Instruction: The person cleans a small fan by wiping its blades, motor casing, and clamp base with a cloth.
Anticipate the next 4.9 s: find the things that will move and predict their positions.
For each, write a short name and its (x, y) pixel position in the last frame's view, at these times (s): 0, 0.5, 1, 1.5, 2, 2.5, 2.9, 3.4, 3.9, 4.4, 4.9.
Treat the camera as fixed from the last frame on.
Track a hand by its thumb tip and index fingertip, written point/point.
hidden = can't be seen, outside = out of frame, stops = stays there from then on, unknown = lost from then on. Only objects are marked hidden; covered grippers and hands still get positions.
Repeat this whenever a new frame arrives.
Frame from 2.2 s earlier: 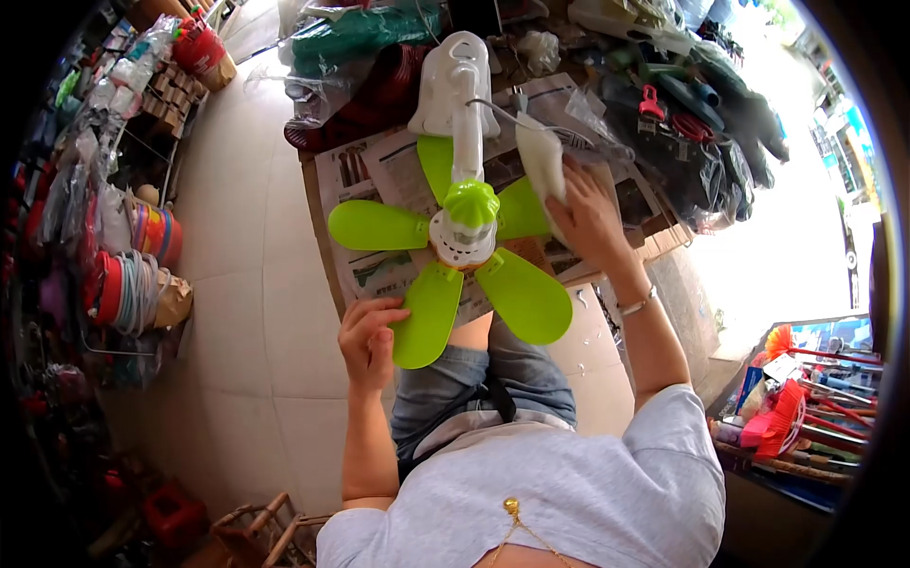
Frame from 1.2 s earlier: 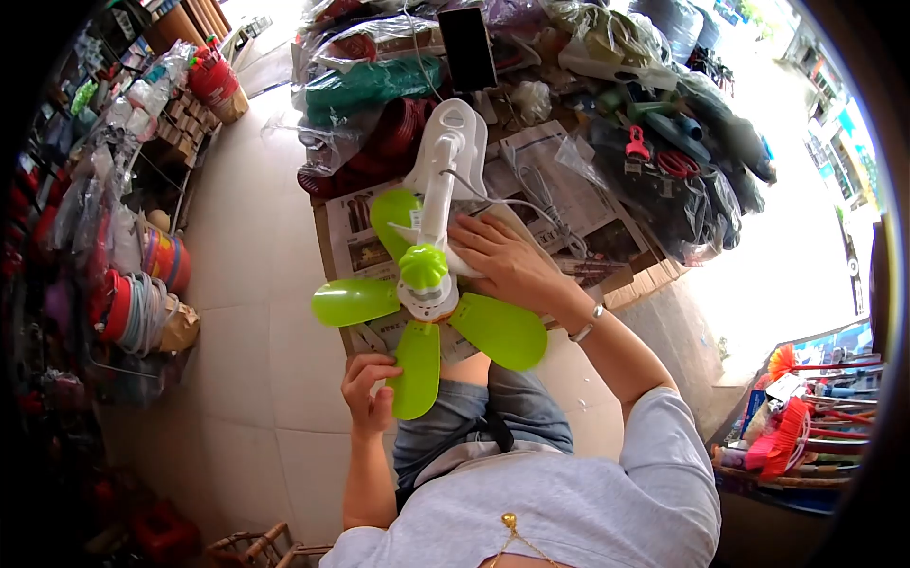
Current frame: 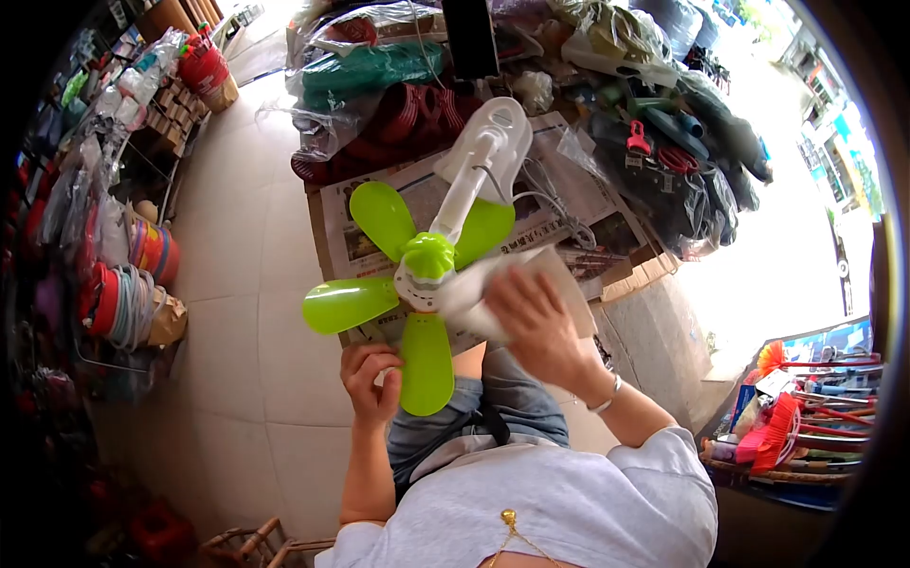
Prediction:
white clip fan with green blades: (427, 268) (434, 271) (432, 263) (451, 259) (473, 248) (468, 238) (475, 250) stops
white cleaning cloth: (509, 291) (511, 298) (506, 272) (494, 215) (490, 180) (504, 251) (517, 255) (547, 220) (511, 366) (495, 356) (496, 349)
left hand: (397, 369)/(396, 365) (404, 361)/(399, 365) (407, 322)/(393, 296) (422, 352)/(407, 315) (457, 347)/(443, 318) (437, 363)/(420, 331) stops
right hand: (507, 332)/(488, 299) (511, 328)/(497, 281) (524, 294)/(512, 250) (506, 223)/(489, 191) (490, 195)/(467, 166) (547, 281)/(519, 246) (543, 289)/(516, 254) (570, 265)/(562, 224) (547, 386)/(517, 370) (541, 377)/(510, 357) (541, 370)/(513, 343)

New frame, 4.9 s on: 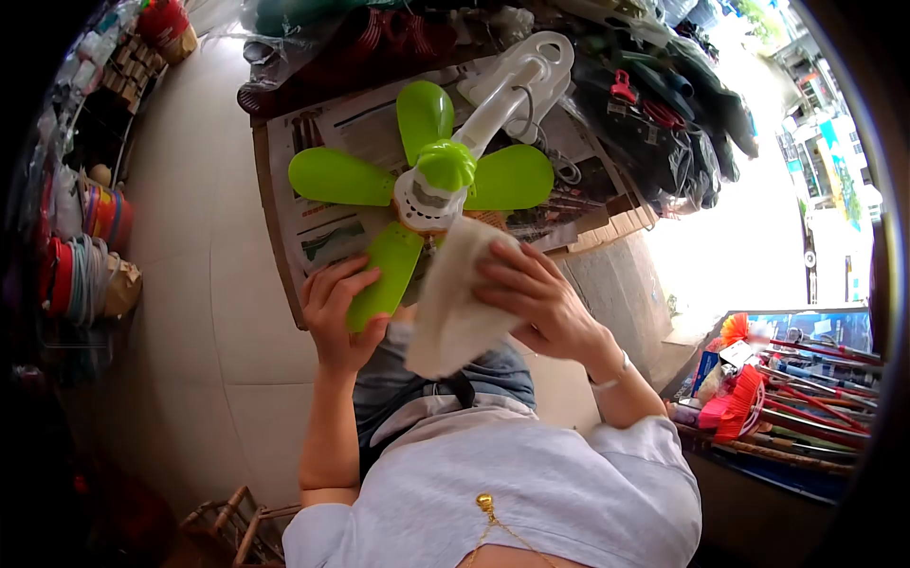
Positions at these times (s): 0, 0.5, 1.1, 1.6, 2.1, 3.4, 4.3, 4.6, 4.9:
white clip fan with green blades: (438, 182) (441, 178) (445, 173) (442, 171) (438, 158) (436, 168) (454, 158) stops
white cleaning cloth: (461, 297) (457, 285) (452, 276) (459, 261) (365, 290) (331, 333) (358, 312) (383, 303) (550, 217)
left hand: (391, 310)/(371, 273) (397, 313)/(374, 278) (292, 305)/(313, 244) (309, 271)/(348, 218) (284, 268)/(341, 213) (312, 312)/(329, 274) (279, 289)/(349, 224) (280, 288)/(349, 217) (284, 285)/(351, 214)
right hand: (511, 322)/(480, 290) (505, 316)/(477, 284) (493, 302)/(469, 267) (502, 292)/(484, 252) (403, 302)/(375, 242) (350, 357)/(329, 291) (399, 313)/(387, 253) (435, 291)/(419, 261) (612, 237)/(634, 207)

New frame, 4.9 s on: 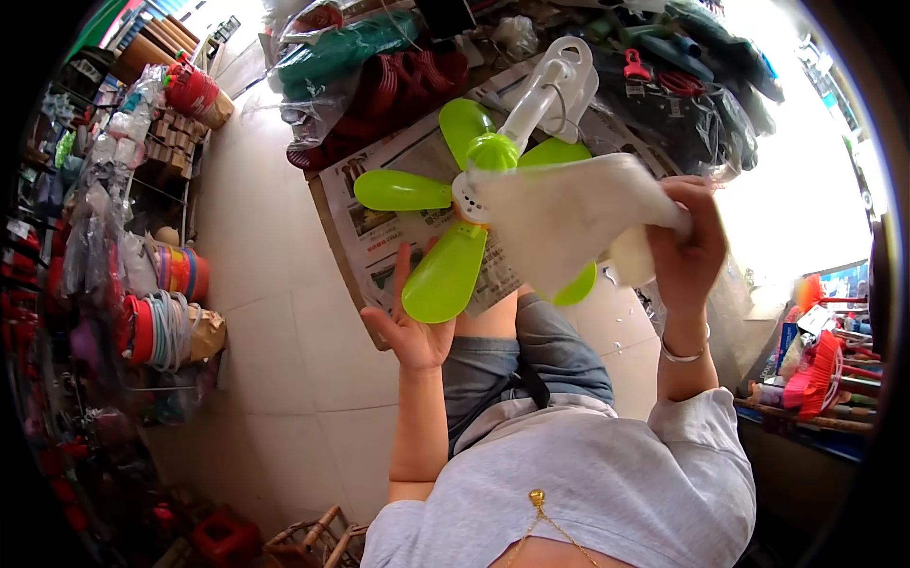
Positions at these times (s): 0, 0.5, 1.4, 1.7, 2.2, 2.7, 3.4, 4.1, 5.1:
white clip fan with green blades: (486, 172) (489, 179) (486, 181) (490, 179) (490, 178) (513, 188) (506, 192) (508, 194) (541, 198)
white cleaning cloth: (576, 216) (547, 207) (541, 235) (541, 242) (593, 201) (470, 272) (411, 191) (424, 232) (530, 142)
left hand: (356, 312)/(408, 243) (410, 295)/(405, 245) (414, 297)/(401, 247) (416, 298)/(403, 248) (430, 302)/(410, 248) (443, 358)/(414, 287) (466, 222)/(467, 189) (483, 273)/(495, 242) (548, 195)/(556, 154)
right hand: (639, 222)/(650, 189) (537, 270)/(540, 247) (541, 310)/(533, 291) (546, 320)/(545, 314) (584, 255)/(594, 240) (469, 343)/(477, 327) (504, 337)/(482, 319) (521, 327)/(508, 314) (528, 326)/(514, 316)

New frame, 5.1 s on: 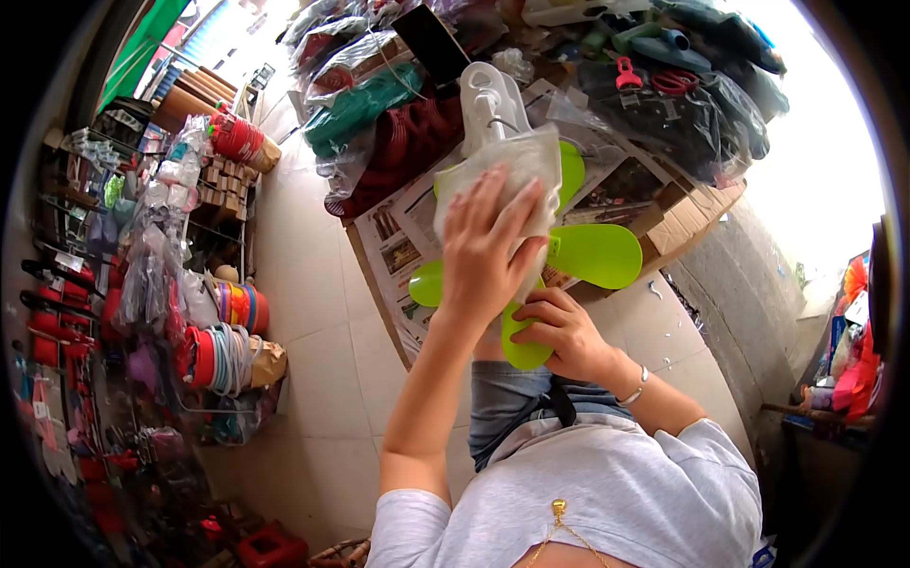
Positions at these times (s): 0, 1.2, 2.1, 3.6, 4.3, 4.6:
white clip fan with green blades: (540, 227) (531, 226) (508, 214) stops
white cleaning cloth: (505, 182) (517, 189) (526, 213) (499, 174) (569, 177) (568, 166)
left hand: (531, 227)/(528, 189) (528, 212)/(503, 175) (529, 246)/(499, 196) (531, 225)/(482, 190) stops
right hand: (538, 347)/(520, 339) (544, 348)/(527, 338) (523, 248)/(520, 209) (498, 158)/(499, 148) (570, 203)/(561, 168) (578, 184)/(564, 162)

